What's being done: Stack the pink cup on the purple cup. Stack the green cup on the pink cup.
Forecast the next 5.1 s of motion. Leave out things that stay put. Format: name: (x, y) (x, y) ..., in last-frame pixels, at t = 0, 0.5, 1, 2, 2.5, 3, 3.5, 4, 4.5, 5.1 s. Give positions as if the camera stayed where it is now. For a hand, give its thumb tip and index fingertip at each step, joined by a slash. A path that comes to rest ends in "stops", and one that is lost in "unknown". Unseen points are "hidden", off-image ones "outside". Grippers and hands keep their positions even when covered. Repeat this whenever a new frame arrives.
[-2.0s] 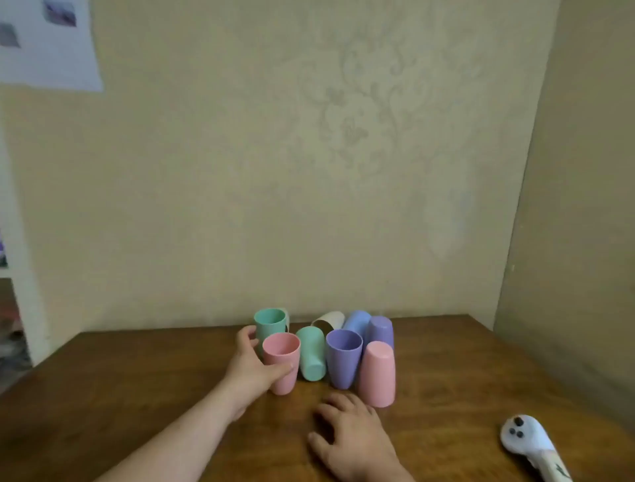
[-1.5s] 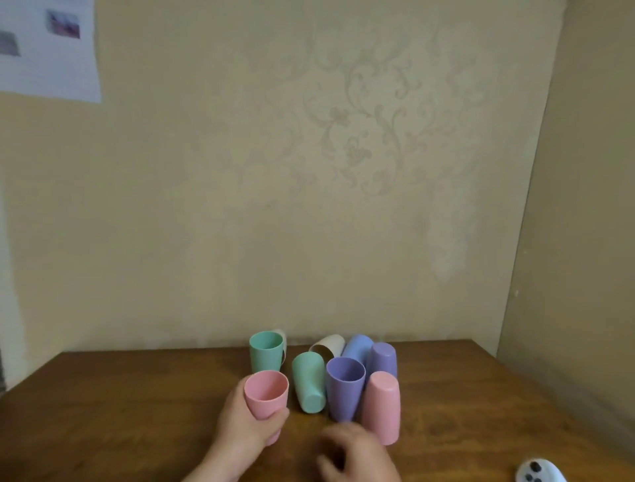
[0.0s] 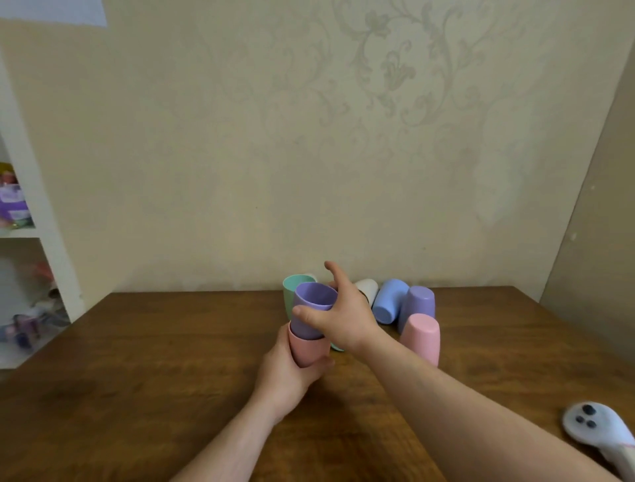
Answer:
pink plastic cup: (309, 351) (310, 353) (316, 360) (320, 369) (319, 373) (320, 375) (333, 385) (385, 356) (364, 360) (349, 369)
purple plastic cup: (313, 307) (310, 317) (309, 317) (311, 320) (311, 322) (311, 321) (325, 330) (385, 316) (368, 323) (359, 329)
pink plastic cup: (421, 339) (421, 339) (406, 352) (420, 340) (411, 339) (347, 253) (336, 306) (396, 295) (375, 296) (375, 315)
green plastic cup: (337, 347) (337, 347) (337, 347) (337, 347) (337, 347) (337, 347) (343, 344) (347, 342) (320, 303) (393, 276)
left hand: (334, 360)/(307, 322) (328, 349)/(296, 312) (329, 326)/(289, 296) (342, 338)/(307, 306) (343, 342)/(306, 308) (346, 337)/(309, 307) (344, 371)/(332, 325) (340, 360)/(343, 308) (321, 296)/(285, 259) (378, 284)/(351, 249)
right hand: (294, 307)/(328, 261) (337, 331)/(347, 280) (412, 358)/(402, 326) (393, 361)/(415, 328) (384, 344)/(405, 327) (327, 251)/(357, 218) (311, 336)/(338, 275) (371, 324)/(395, 273) (350, 324)/(368, 302) (334, 332)/(354, 299)

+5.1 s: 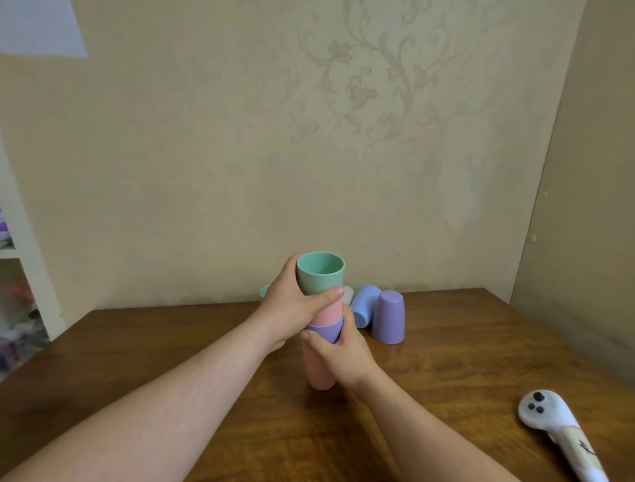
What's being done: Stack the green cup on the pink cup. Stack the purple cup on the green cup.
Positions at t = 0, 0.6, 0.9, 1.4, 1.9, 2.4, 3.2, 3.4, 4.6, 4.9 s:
pink plastic cup: (319, 370) (311, 372) (319, 366) (319, 366) (319, 366) (319, 366) (319, 366) (322, 376) (321, 351) (321, 352)
purple plastic cup: (326, 332) (323, 335) (327, 337) (327, 337) (327, 337) (327, 337) (326, 336) (315, 344) (313, 322) (313, 323)
pink plastic cup: (328, 314) (319, 306) (316, 308) (318, 308) (317, 309) (327, 315) (316, 311) (321, 310) (325, 299) (324, 300)
green plastic cup: (320, 274) (312, 278) (312, 277) (316, 277) (314, 279) (319, 277) (307, 291) (323, 283) (327, 277) (327, 277)
purple plastic cup: (389, 317) (389, 317) (379, 322) (388, 332) (369, 340) (374, 336) (318, 255) (325, 253) (329, 247) (329, 247)
green plastic cup: (265, 293) (265, 293) (265, 293) (265, 293) (265, 293) (265, 293) (265, 293) (265, 293) (273, 336) (259, 209)
left hand: (341, 288)/(317, 257) (334, 311)/(308, 273) (342, 310)/(311, 280) (343, 314)/(313, 282) (344, 316)/(309, 278) (343, 294)/(320, 278) (324, 279)/(329, 277) (338, 354)/(330, 314) (279, 333)/(262, 323) (261, 213)/(241, 202)
right hand: (303, 336)/(323, 304) (294, 340)/(314, 301) (374, 307)/(362, 284) (385, 336)/(393, 309) (350, 354)/(371, 319) (353, 334)/(388, 312) (293, 274)/(328, 243) (295, 322)/(320, 294) (303, 309)/(322, 289) (303, 309)/(323, 287)

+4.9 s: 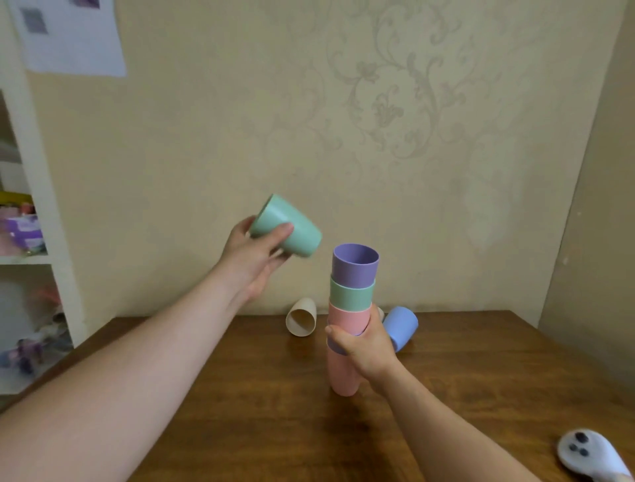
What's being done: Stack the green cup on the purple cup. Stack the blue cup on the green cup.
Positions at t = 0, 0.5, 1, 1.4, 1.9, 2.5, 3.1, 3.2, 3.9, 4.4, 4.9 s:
green plastic cup: (351, 295) (351, 295) (344, 292) (344, 281) (345, 286) (356, 298) (354, 298) (356, 298) (357, 295) (350, 298) (350, 298)
purple plastic cup: (354, 266) (359, 277) (341, 271) (343, 263) (344, 266) (351, 270) (346, 266) (345, 266) (347, 266) (360, 271) (360, 273)
green plastic cup: (288, 227) (354, 243) (346, 237) (346, 237) (346, 237) (351, 240) (348, 244) (348, 244) (348, 244) (364, 247) (354, 243)
blue plastic cup: (399, 327) (399, 327) (399, 327) (396, 323) (412, 335) (392, 160) (352, 214) (352, 214) (352, 214) (363, 213) (355, 214)
white plastic cup: (379, 314) (379, 314) (379, 314) (379, 314) (379, 314) (379, 314) (379, 314) (379, 314) (395, 337) (392, 354) (423, 151)
left hand: (289, 230)/(269, 218) (372, 262)/(348, 228) (371, 290)/(340, 272) (368, 281)/(340, 263) (372, 287)/(342, 266) (374, 264)/(353, 246) (371, 265)/(337, 235) (371, 266)/(338, 242) (373, 264)/(346, 247) (385, 229)/(359, 216) (379, 227)/(350, 214)
right hand: (327, 329)/(347, 307) (327, 332)/(347, 307) (392, 361)/(390, 330) (385, 313)/(421, 307) (400, 361)/(426, 318) (381, 164)/(417, 125) (384, 234)/(389, 194) (394, 266)/(389, 226) (382, 339)/(399, 310) (374, 357)/(398, 325) (406, 132)/(443, 123)

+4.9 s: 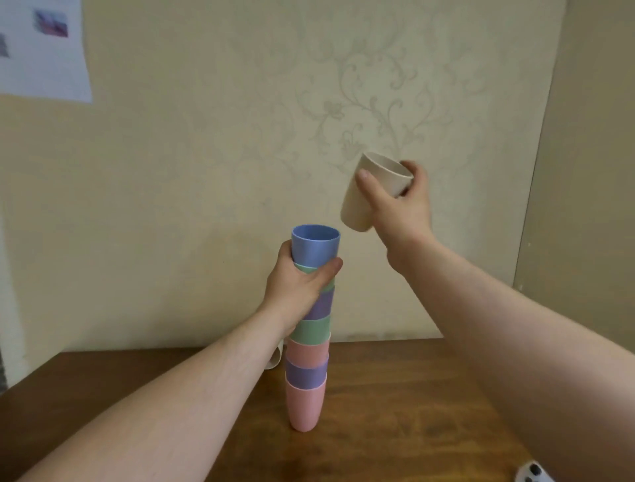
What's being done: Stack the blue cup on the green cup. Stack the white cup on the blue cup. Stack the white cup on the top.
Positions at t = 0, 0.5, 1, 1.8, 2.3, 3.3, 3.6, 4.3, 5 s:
pink plastic cup: (305, 408) (305, 408) (307, 404) (309, 374) (307, 399) (310, 436) stops
purple plastic cup: (307, 376) (307, 376) (305, 375) (312, 340) (311, 362) (310, 400) (310, 400) (310, 400) (316, 404)
pink plastic cup: (309, 354) (309, 354) (301, 352) (314, 325) (312, 343) (303, 373) (306, 366) (303, 374) (311, 374)
green plastic cup: (313, 331) (313, 331) (308, 326) (312, 311) (312, 311) (314, 339) (316, 332) (311, 341) (312, 347)
purple plastic cup: (319, 305) (315, 308) (314, 318) stops
green plastic cup: (314, 275) (303, 275) (316, 289) stops
blue plastic cup: (315, 246) (299, 253) (316, 255) stops
white plastic cup: (373, 191) (311, 217) (318, 220) (318, 220) (318, 220) (318, 220) (318, 220) (323, 229) (318, 225)
white plastic cup: (275, 356) (275, 356) (275, 356) (277, 342) (232, 376) (244, 401) (234, 327) (315, 191) (318, 191)
left hand: (339, 260)/(311, 245) (332, 267)/(304, 257) (320, 416)/(301, 361) (289, 373)/(282, 340) (240, 377)/(229, 341) (268, 416)/(243, 390) (254, 324)/(234, 310) (340, 194)/(313, 192) (312, 400)/(295, 345)
right hand: (360, 172)/(396, 163) (287, 222)/(320, 200) (287, 346)/(309, 307) (293, 350)/(313, 326) (288, 375)/(313, 344) (286, 352)/(315, 312) (293, 337)/(318, 304) (288, 347)/(312, 309) (304, 447)/(319, 377)

